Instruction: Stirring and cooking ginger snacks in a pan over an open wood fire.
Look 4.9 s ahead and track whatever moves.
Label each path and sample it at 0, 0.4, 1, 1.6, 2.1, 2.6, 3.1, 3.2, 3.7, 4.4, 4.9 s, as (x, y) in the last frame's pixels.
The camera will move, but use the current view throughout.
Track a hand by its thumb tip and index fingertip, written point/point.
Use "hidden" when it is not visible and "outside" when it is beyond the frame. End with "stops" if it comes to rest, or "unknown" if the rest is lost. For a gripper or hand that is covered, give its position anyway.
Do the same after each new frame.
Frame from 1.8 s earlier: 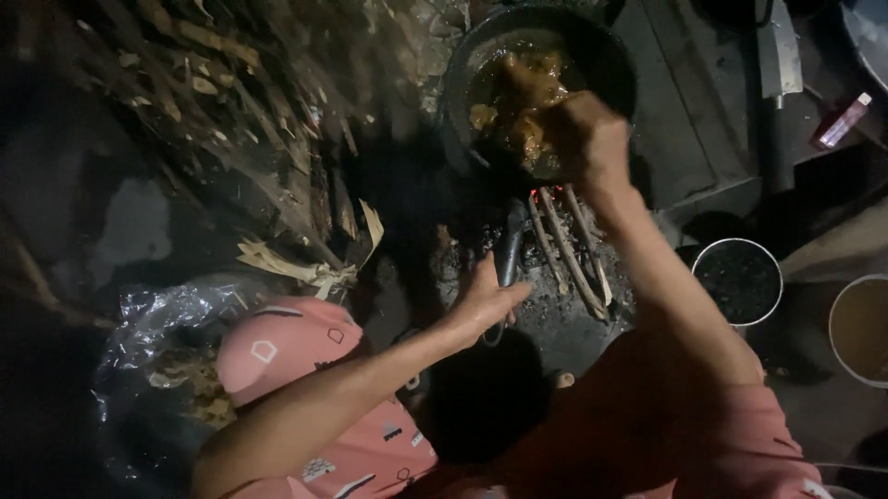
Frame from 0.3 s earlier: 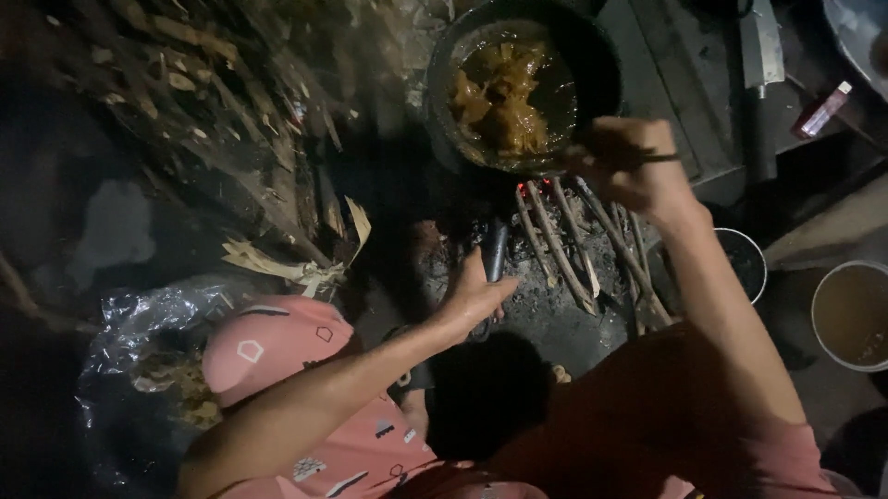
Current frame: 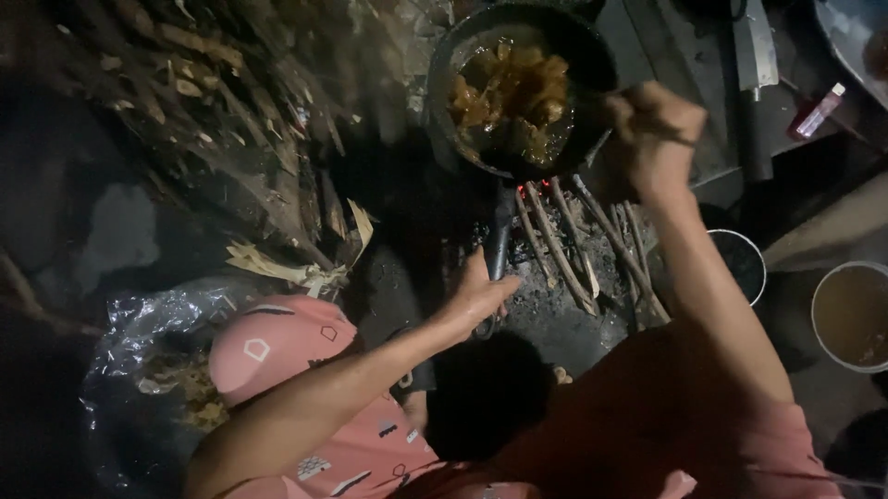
wooden chopstick: (627, 116) (591, 124) (623, 102) (558, 141) (588, 106) (562, 92) (530, 114) (537, 126) (574, 166) (584, 125) (608, 103)
wooden chopstick: (630, 114) (594, 121) (626, 100) (561, 139) (590, 103) (564, 89) (532, 111) (539, 123) (576, 163) (586, 123) (611, 100)
golden ginger slices: (511, 97) (510, 102) (511, 97) (506, 99) (508, 90) (498, 86) (494, 106) (495, 103) (510, 108) (513, 110) (519, 105)
left hand: (516, 278)/(504, 257) (516, 278)/(505, 264) (518, 284)/(508, 272) (521, 282)/(494, 262) (523, 283)/(510, 269) (530, 283)/(506, 259) (525, 282)/(499, 256) (525, 280)/(499, 255) (520, 280)/(496, 263) (523, 282)/(508, 270) (524, 280)/(481, 250)
right hand: (613, 98)/(614, 111) (591, 105)/(624, 139) (616, 88)/(628, 106) (523, 130)/(542, 140) (568, 80)/(586, 98) (554, 76)/(560, 85) (502, 104)/(509, 108) (516, 106)/(505, 106) (541, 152)/(562, 172) (575, 112)/(576, 116) (611, 91)/(613, 117)

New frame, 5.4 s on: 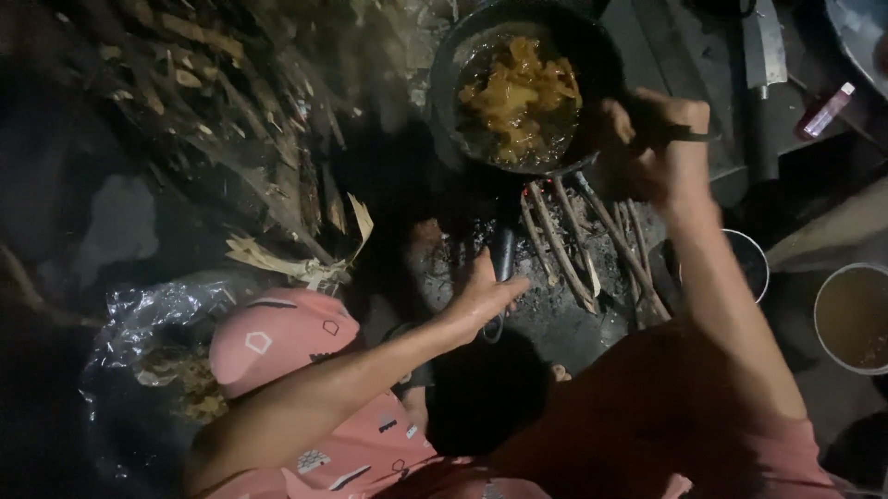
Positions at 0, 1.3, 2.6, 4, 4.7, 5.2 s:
wooden chopstick: (638, 130) (633, 88) (459, 67) (427, 63) (437, 65) (426, 33)
wooden chopstick: (641, 128) (635, 85) (635, 115) (678, 99) (634, 107) (663, 87)
left hand: (524, 279)/(505, 253) (527, 278)/(507, 258) (470, 44)/(490, 56) (439, 29)/(453, 34) (436, 44)/(452, 53) (424, 19)/(435, 16)
right hand: (610, 104)/(606, 114) (635, 61)/(658, 105) (627, 80)/(628, 102) (711, 58)/(701, 74) (659, 70)/(641, 91) (701, 54)/(672, 79)

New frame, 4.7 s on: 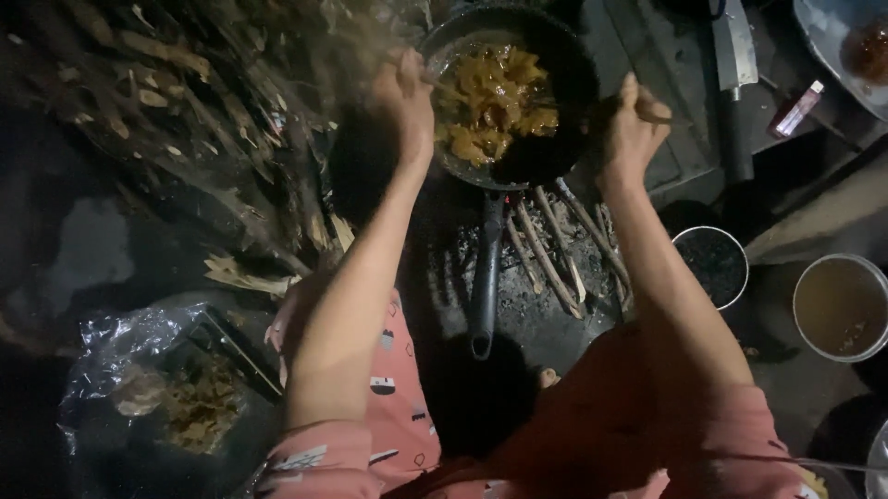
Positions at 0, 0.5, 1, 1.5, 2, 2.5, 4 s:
wooden chopstick: (409, 75) (395, 45) (401, 64) (412, 71) (414, 76) (402, 82) (383, 54)
wooden chopstick: (608, 111) (635, 92) (587, 101) (597, 109) (638, 112) (648, 111) (545, 155)
left hand: (408, 54)/(424, 62) (392, 31)/(404, 27) (407, 48)/(417, 57) (411, 53)/(423, 63) (414, 68)/(418, 74) (409, 67)/(421, 80) (383, 39)/(400, 43)
right hand: (631, 75)/(615, 94) (670, 60)/(643, 85) (611, 77)/(600, 95) (624, 80)/(614, 105) (662, 74)/(668, 85) (682, 70)/(676, 98) (512, 136)/(514, 149)

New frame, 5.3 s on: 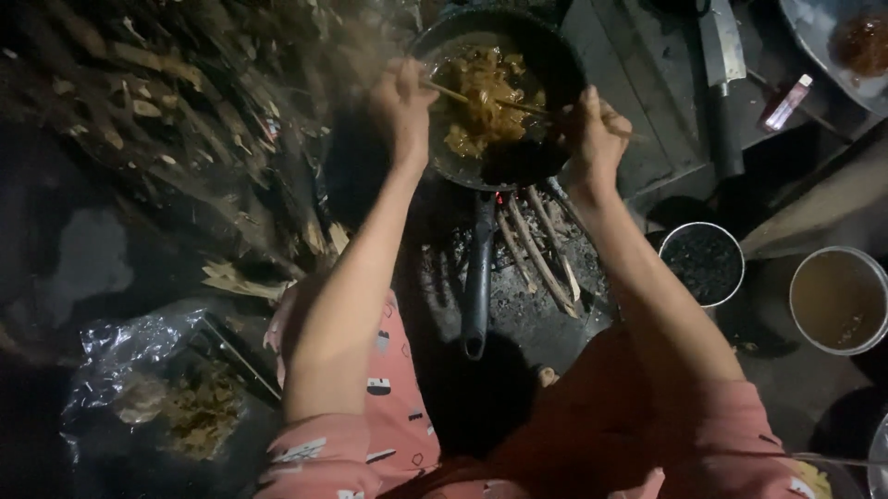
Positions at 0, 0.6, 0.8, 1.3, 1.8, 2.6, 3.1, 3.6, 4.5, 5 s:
wooden chopstick: (413, 78) (399, 67) (381, 62) (382, 63) (379, 56) (413, 82) (405, 73) (420, 95) (469, 110) (469, 105)
wooden chopstick: (572, 119) (568, 95) (613, 82) (629, 95) (625, 100) (604, 114) (603, 113) (602, 126) (544, 147) (552, 123)
golden ginger slices: (483, 100) (485, 95) (487, 104) (485, 98) (489, 100) (488, 100) (487, 99) (483, 100) (491, 123) (503, 132)
left hand: (409, 61)/(424, 69) (390, 53)/(400, 53) (376, 47)/(391, 48) (378, 49)/(391, 47) (381, 44)/(395, 49) (423, 68)/(436, 83) (402, 57)/(415, 67) (410, 72)/(422, 81) (484, 106)/(493, 117) (487, 112)/(491, 134)
right hand: (588, 85)/(567, 113) (568, 72)/(581, 108) (635, 46)/(642, 100) (665, 51)/(635, 79) (676, 55)/(652, 67) (624, 77)/(611, 98) (641, 81)/(616, 100) (619, 88)/(605, 114) (528, 124)/(537, 152) (509, 116)/(552, 142)

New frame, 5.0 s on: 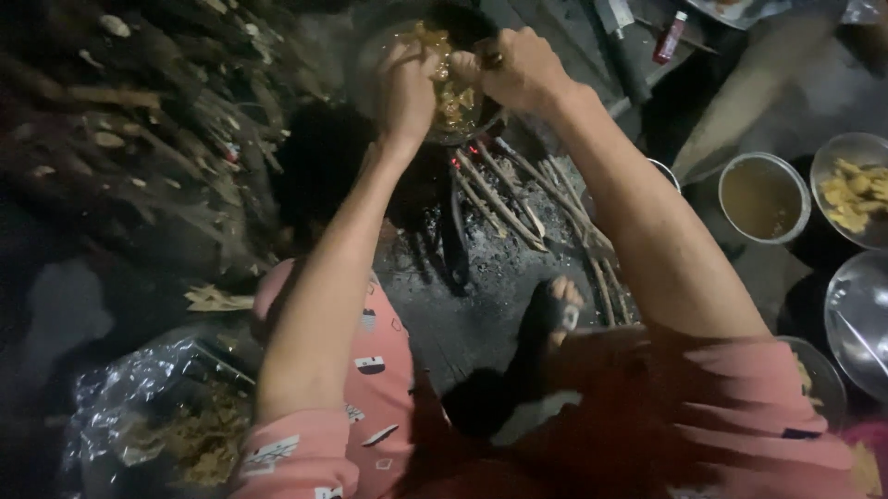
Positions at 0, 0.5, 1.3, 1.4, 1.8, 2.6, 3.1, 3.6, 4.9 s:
wooden chopstick: (413, 58) (404, 34) (397, 30) (413, 60) (355, 48) (330, 23) (345, 45) (338, 59) (340, 51)
wooden chopstick: (486, 61) (507, 31) (551, 18) (543, 47) (552, 43) (532, 3) (539, 27) (534, 40) (534, 33)
golden ginger slices: (447, 78) (444, 69) (463, 57) (456, 52) (440, 53) (434, 46) (438, 60) (437, 65) (440, 58)
left hand: (430, 63)/(437, 81) (422, 23)/(430, 40) (406, 5)/(411, 30) (407, 28)/(414, 45) (349, 28)/(365, 42) (311, 8)/(327, 17) (327, 37)/(337, 40) (322, 46)/(338, 51) (325, 39)/(341, 45)
right hand: (449, 60)/(490, 80) (471, 43)/(513, 42) (532, 15)/(531, 14) (524, 41)/(530, 64) (568, 20)/(562, 21) outside (553, 14)/(550, 16) (570, 15)/(560, 21) (553, 18)/(533, 21)

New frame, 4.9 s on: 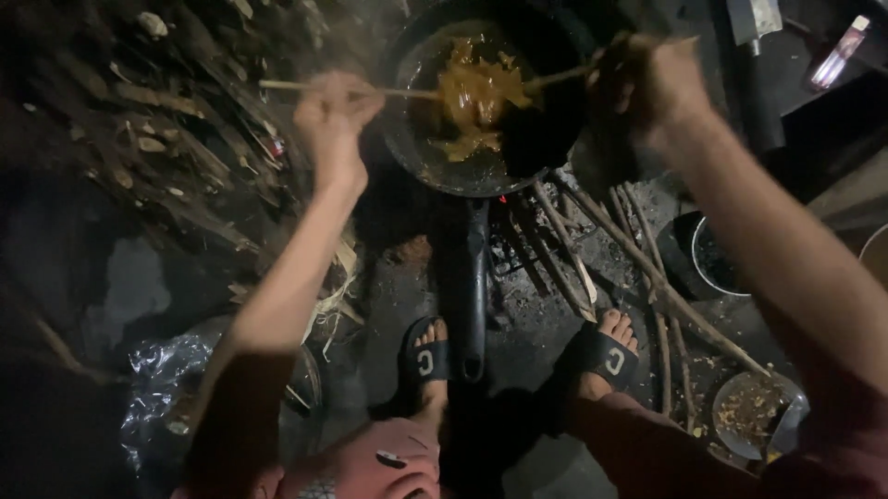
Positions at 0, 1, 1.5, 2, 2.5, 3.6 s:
wooden chopstick: (355, 90) (334, 80) (332, 77) (323, 71) (353, 93) (352, 95)
wooden chopstick: (610, 62) (588, 49) (624, 41) (615, 34) (649, 36) (642, 42)
left hand: (337, 77)/(357, 82) (305, 63)/(329, 71) (305, 65)/(323, 70) (289, 59)/(307, 61) (340, 90)/(358, 87) (335, 70)/(360, 89)
right hand: (640, 43)/(611, 47) outside/(666, 19) (665, 11)/(658, 27) (653, 18)/(639, 37) (650, 24)/(638, 32) (704, 24)/(676, 51)

